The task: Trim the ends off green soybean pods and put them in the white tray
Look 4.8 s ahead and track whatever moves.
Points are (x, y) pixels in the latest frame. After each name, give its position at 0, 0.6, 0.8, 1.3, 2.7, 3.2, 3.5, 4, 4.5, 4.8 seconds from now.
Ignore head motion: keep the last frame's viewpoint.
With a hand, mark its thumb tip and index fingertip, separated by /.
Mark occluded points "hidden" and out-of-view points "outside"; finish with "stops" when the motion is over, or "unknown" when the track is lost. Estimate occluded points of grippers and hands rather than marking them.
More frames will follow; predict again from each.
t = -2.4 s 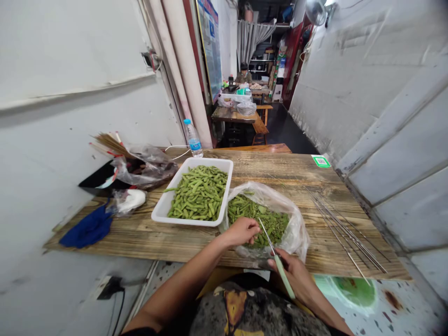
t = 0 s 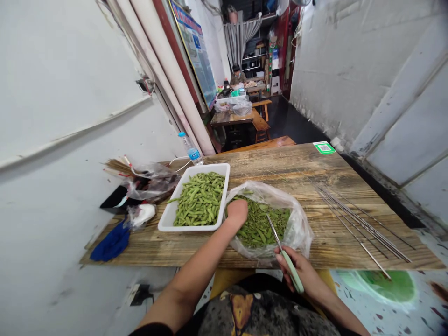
left hand: (247, 210)/(247, 212) (264, 224)/(262, 228) (264, 226)/(261, 231) (261, 222)/(254, 224) (249, 210)/(250, 213) (259, 218)/(259, 222) (260, 221)/(258, 224) (263, 224)/(260, 227) (262, 218)/(254, 219) (265, 222)/(255, 223)
right hand: (275, 255)/(274, 255) (270, 255)/(268, 253) (268, 254)/(267, 254) (267, 252)/(266, 253) (268, 260)/(267, 257) (270, 252)/(269, 250) stops

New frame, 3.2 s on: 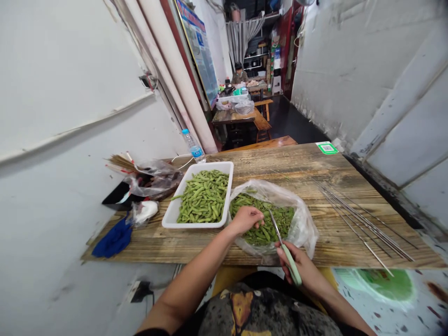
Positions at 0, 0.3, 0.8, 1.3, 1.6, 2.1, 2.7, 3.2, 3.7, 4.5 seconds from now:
green soybean pod: hidden hidden hidden hidden hidden hidden hidden hidden (258, 225) (260, 213)
left hand: (264, 215)/(264, 219) (265, 218)/(263, 221) (268, 222)/(265, 225) (267, 216)/(260, 217) (271, 219)/(261, 220) (202, 182)/(200, 176) (257, 218)/(259, 220) (247, 220)/(248, 223) (264, 220)/(263, 225) (264, 215)/(262, 215)
right hand: (276, 249)/(274, 247) (277, 246)/(273, 248) (275, 247)/(276, 253) (278, 247)/(273, 249) (276, 249)/(272, 251) (278, 249)/(275, 247) (277, 251)/(274, 250) (275, 252)/(273, 251) (273, 252)/(271, 252) (278, 249)/(276, 258)

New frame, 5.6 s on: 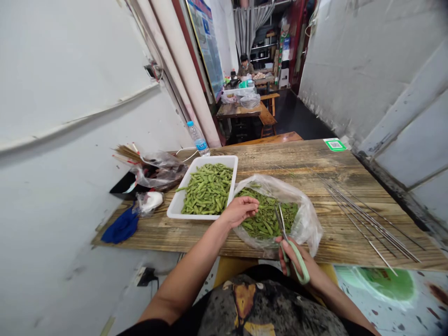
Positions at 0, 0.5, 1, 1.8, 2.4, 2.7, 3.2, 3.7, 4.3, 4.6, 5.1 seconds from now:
green soybean pod: (256, 205) (271, 217) (249, 206) hidden hidden hidden hidden hidden hidden hidden hidden
green soybean pod: hidden hidden hidden hidden (266, 219) (266, 223) (246, 210) hidden hidden hidden hidden
green soybean pod: hidden hidden hidden hidden hidden hidden hidden hidden (269, 223) (271, 225) (264, 213)
left hand: (261, 206)/(258, 204) (273, 217)/(268, 216) (255, 198)/(252, 205) (261, 216)/(259, 222) (268, 219)/(268, 220) (269, 220)/(265, 225) (249, 203)/(251, 209) (267, 227)/(271, 228) (274, 219)/(271, 227) (275, 225)/(271, 231) (273, 218)/(268, 215)
right hand: (281, 240)/(276, 244) (278, 242)/(279, 252) (284, 241)/(278, 243) (275, 247)/(272, 248) (275, 244)/(271, 243) (272, 249)/(271, 248) (282, 244)/(277, 242) (284, 244)/(280, 243) stops

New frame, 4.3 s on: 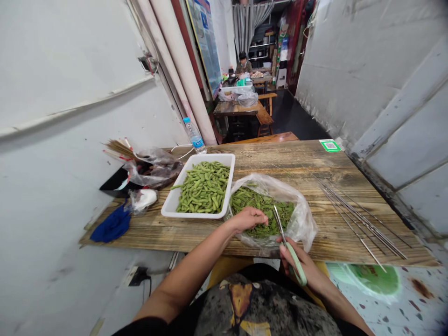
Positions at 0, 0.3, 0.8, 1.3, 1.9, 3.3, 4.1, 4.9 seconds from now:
green soybean pod: (266, 222) (268, 224) (261, 212) (266, 219) hidden hidden hidden hidden
left hand: (271, 218)/(267, 226) (272, 224)/(268, 230) (271, 218)/(265, 214) (271, 215)/(264, 217) (247, 196)/(243, 197) (251, 206)/(258, 202) unknown

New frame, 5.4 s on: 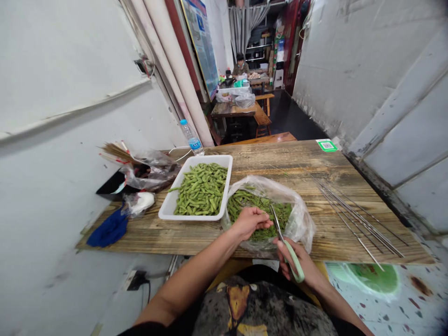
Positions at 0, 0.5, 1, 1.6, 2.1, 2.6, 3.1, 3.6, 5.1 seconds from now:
left hand: (270, 216)/(265, 215) (251, 207)/(256, 205) (267, 214)/(267, 217) (268, 213)/(265, 214) (268, 214)/(261, 212) (265, 214)/(259, 213) (216, 180)/(217, 179) (258, 218)/(256, 217) (248, 205)/(245, 203)

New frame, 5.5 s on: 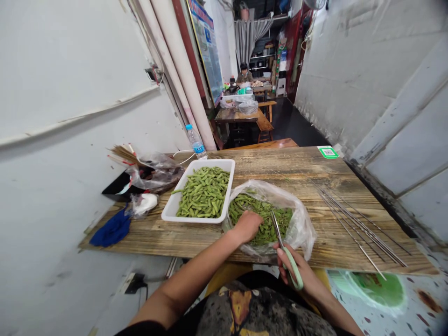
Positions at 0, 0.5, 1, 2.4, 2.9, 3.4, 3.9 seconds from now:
green soybean pod: hidden hidden hidden hidden (260, 214) (263, 222) (267, 223)
left hand: (258, 227)/(264, 228) (269, 225)/(263, 222) (268, 221)/(265, 222) (247, 218)/(248, 221) (263, 211)/(261, 214) (267, 220)/(262, 223) (272, 222)/(268, 222)

